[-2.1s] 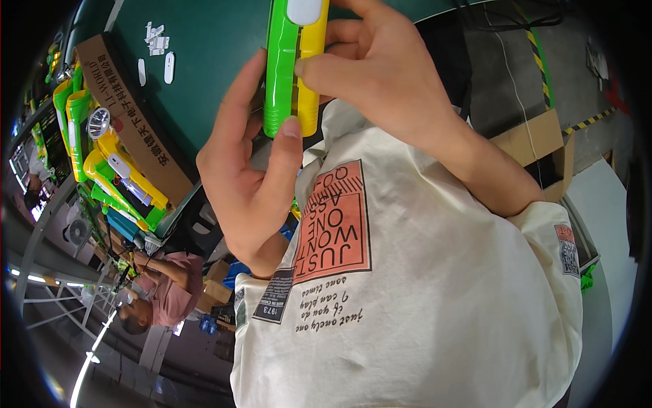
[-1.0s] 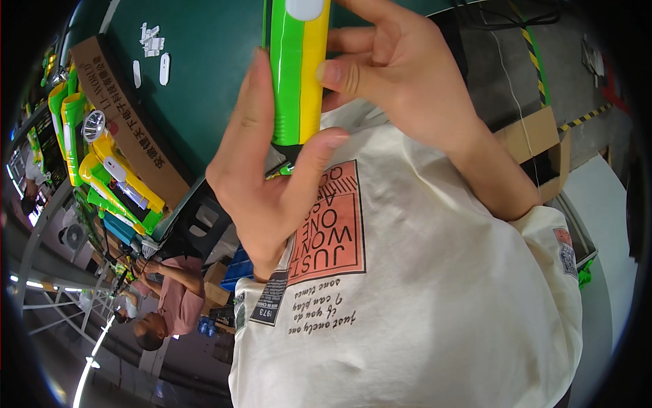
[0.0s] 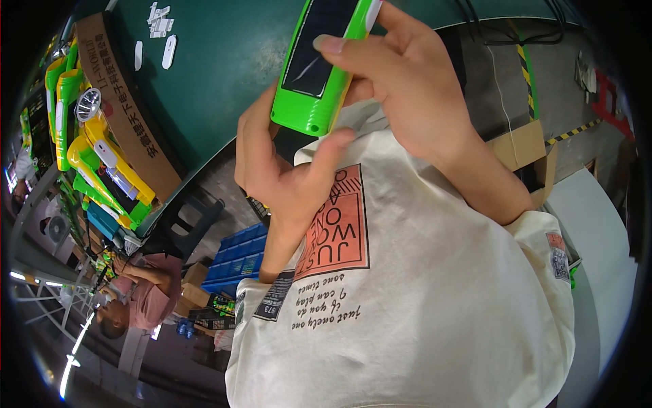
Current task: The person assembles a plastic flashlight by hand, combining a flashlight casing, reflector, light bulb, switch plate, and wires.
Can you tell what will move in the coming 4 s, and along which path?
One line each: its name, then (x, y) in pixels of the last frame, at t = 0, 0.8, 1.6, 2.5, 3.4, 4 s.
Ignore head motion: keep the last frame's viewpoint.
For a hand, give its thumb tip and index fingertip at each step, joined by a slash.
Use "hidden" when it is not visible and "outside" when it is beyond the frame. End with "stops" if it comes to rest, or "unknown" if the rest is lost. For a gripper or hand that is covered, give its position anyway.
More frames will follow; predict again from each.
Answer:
green and yellow flashlight: (328, 41) (308, 40) (336, 42) (367, 39) (354, 59) (404, 82)
left hand: (341, 118)/(285, 91) (370, 123)/(281, 96) (373, 181)/(287, 137) (384, 161)/(352, 136) (386, 139)/(338, 134) (391, 156)/(351, 131)
right hand: (347, 41)/(325, 19) (340, 76)/(287, 56) (355, 192)/(280, 46) (341, 58)/(304, 39) (333, 23)/(311, 13) (442, 106)/(332, 36)

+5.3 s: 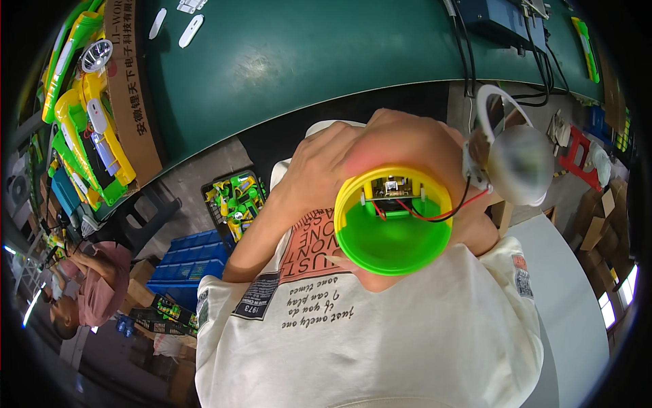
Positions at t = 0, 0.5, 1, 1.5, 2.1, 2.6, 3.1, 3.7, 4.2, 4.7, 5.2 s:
green and yellow flashlight: (392, 212) (387, 215) (397, 211) (334, 87) (330, 145) (334, 154) (332, 157) (343, 129) (348, 143) (330, 142) (321, 152)
left hand: (368, 169)/(374, 142) (368, 168)/(370, 137) (375, 161)/(362, 126) (349, 102)/(324, 84) (316, 90)/(297, 64) (321, 95)/(290, 85) (317, 91)/(293, 99) (288, 75)/(276, 65) (300, 80)/(357, 77) (258, 104)/(338, 70) (250, 125)/(318, 69)
right hand: (356, 267)/(336, 188) (339, 254)/(343, 170) (338, 262)/(347, 172) (361, 39)/(336, 20) (330, 88)/(305, 82) (333, 97)/(305, 91) (330, 101)/(304, 95) (352, 113)/(313, 102) (332, 174)/(318, 148) (324, 195)/(316, 169) (323, 208)/(311, 182)

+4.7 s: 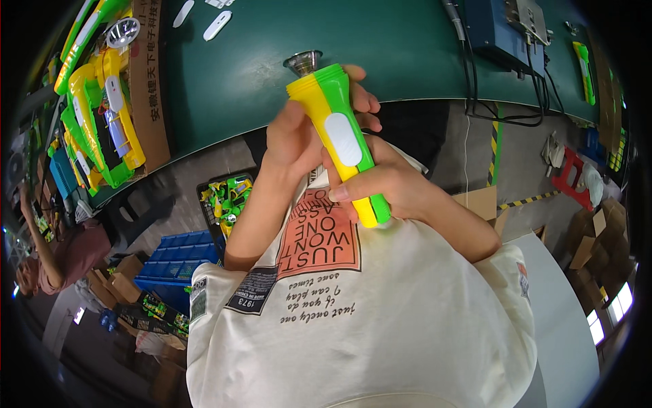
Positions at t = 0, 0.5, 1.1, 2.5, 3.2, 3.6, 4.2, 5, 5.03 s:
green and yellow flashlight: (344, 145) (337, 152) (333, 165) (356, 162) (367, 168) stops
left hand: (284, 101)/(357, 80) (279, 119)/(341, 76) (305, 171)/(339, 106) (355, 158)/(364, 119) (369, 162)/(376, 135) (365, 165)/(373, 134) (361, 167)/(373, 140) (328, 167)/(377, 119) (329, 168)/(374, 120)
right hand: (335, 193)/(326, 170) (334, 205)/(321, 182) (330, 214)/(325, 188) (384, 142)/(383, 126) (351, 118)/(389, 107) (342, 125)/(368, 123) (346, 139)/(371, 127) (328, 131)/(381, 127) (314, 110)/(368, 112)

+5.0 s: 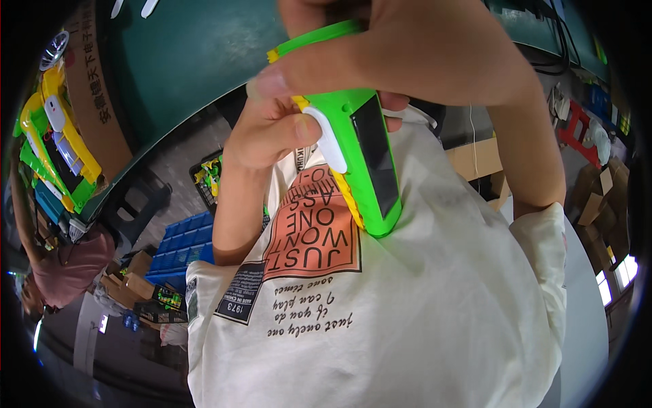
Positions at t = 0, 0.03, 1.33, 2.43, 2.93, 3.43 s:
green and yellow flashlight: (351, 133) (352, 132) (361, 75) (399, 60) (383, 79) (342, 50)
left hand: (301, 134)/(365, 60) (302, 134)/(362, 62) (376, 121)/(333, 61) (359, 124)/(312, 44) (360, 120)/(275, 19) (269, 41)/outside
right hand: (282, 80)/(370, 64) (256, 53)/(346, 44) outside (552, 11)/outside outside/(406, 1) (402, 42)/(347, 92)

